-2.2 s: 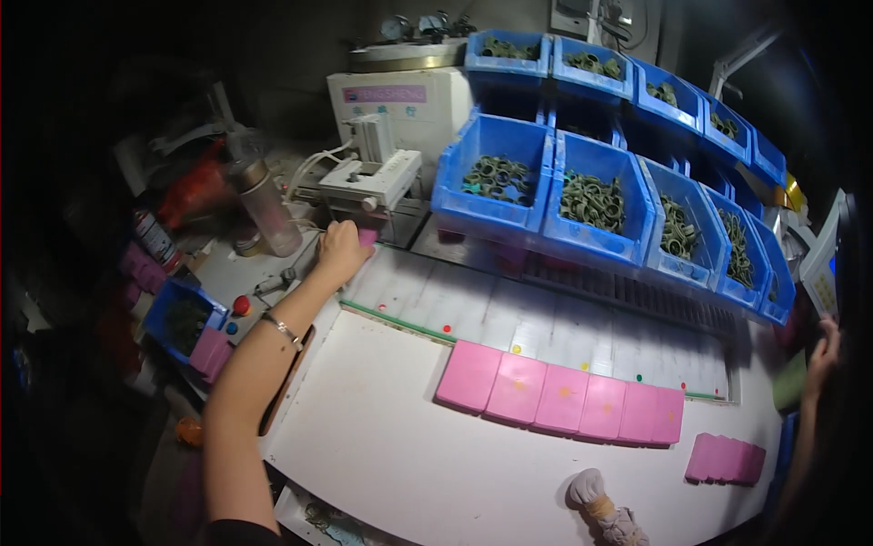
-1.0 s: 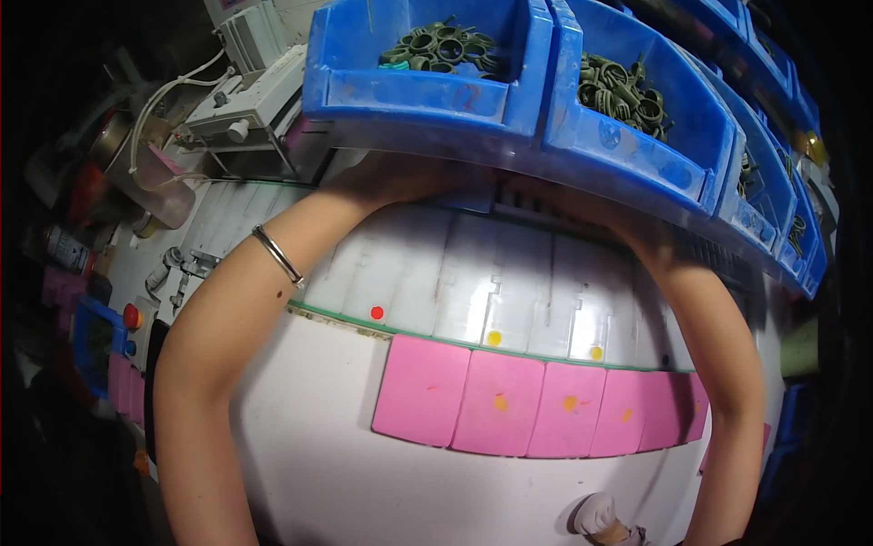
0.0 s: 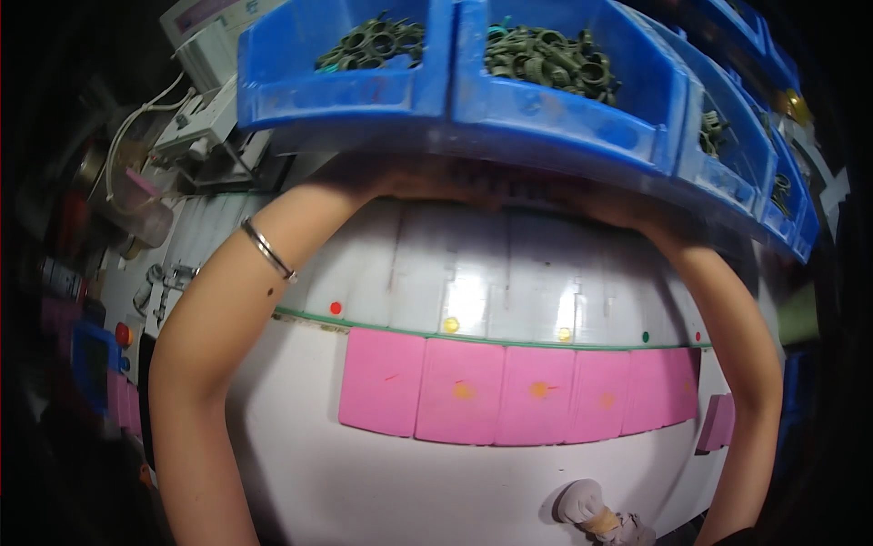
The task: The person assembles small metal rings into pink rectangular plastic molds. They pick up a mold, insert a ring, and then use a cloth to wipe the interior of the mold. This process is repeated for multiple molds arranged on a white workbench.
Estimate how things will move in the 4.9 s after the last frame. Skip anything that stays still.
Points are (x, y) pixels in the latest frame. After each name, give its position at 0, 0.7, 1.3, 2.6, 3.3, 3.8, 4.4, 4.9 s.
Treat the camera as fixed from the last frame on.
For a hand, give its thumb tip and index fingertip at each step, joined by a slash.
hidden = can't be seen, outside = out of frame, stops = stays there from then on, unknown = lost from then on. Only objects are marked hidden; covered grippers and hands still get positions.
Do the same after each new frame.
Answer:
pink mold with orange writing: hidden hidden hidden outside outside outside (368, 534) (368, 534)
pair of pink molds: hidden (445, 248) (151, 516) outside stops
plain pink mold: hidden (526, 251) (305, 356) (306, 381) stops
left hand: (501, 206)/(499, 157) (441, 291)/(425, 203) outside/(115, 507) outside outside outside outside/(480, 511) (419, 514)/(503, 488)
right hand: (550, 185)/(543, 155) (518, 302)/(523, 189) (336, 369)/(291, 334) (341, 487)/(278, 480) outside outside outside outside

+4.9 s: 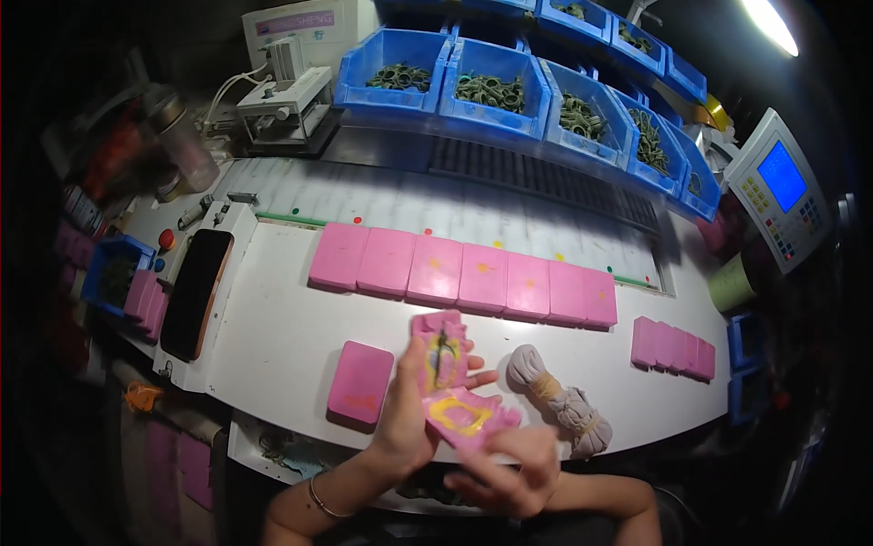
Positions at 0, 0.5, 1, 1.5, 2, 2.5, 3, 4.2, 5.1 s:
pink mold with yellow mark: (452, 382) (459, 419) (449, 428) (436, 417) (427, 493) (470, 485) (476, 483) (504, 440) (513, 442)
dark green ring piece: (441, 351) (467, 415) (463, 459) (468, 487) (478, 463) (469, 435) (494, 449) (522, 478) hidden
left hand: (406, 333)/(466, 345) (432, 402)/(471, 355) (450, 443)/(460, 379) (382, 423)/(427, 379) (441, 481)/(452, 449) (483, 458)/(484, 445) (494, 467)/(495, 451) (499, 463)/(515, 446) (495, 402)/(507, 407)
right hand: (454, 468)/(462, 451) (494, 377)/(489, 381) (531, 414)/(501, 394) (465, 500)/(487, 487) (493, 484)/(507, 458) (500, 455)/(508, 439) (505, 465)/(508, 455) (521, 486)/(529, 466) (709, 207)/(712, 187)

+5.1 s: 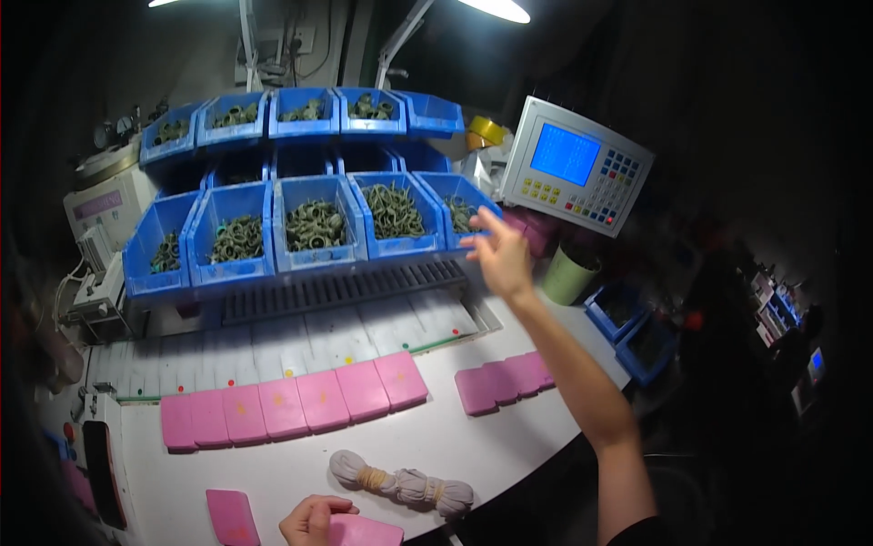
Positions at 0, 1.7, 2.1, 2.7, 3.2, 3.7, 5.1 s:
pink mold with yellow mark: (363, 532) (311, 534) (309, 533) (309, 537) (309, 534) (298, 519) (306, 513)
gray tied cloth bundle: (401, 486) (353, 520) (353, 519) (340, 518) (347, 505) (365, 521) (363, 529)
left hand: (322, 508)/(344, 506) (272, 498)/(308, 484) (265, 496)/(302, 480) (272, 509)/(312, 482) (280, 510)/(311, 476) (269, 517)/(291, 486) (268, 494)/(279, 471)
right hand: (476, 235)/(472, 214) (371, 537)/(328, 524) (370, 535)/(326, 522) (386, 534)/(319, 505) (392, 525)/(324, 494) (390, 543)/(335, 522) outside/(332, 534)

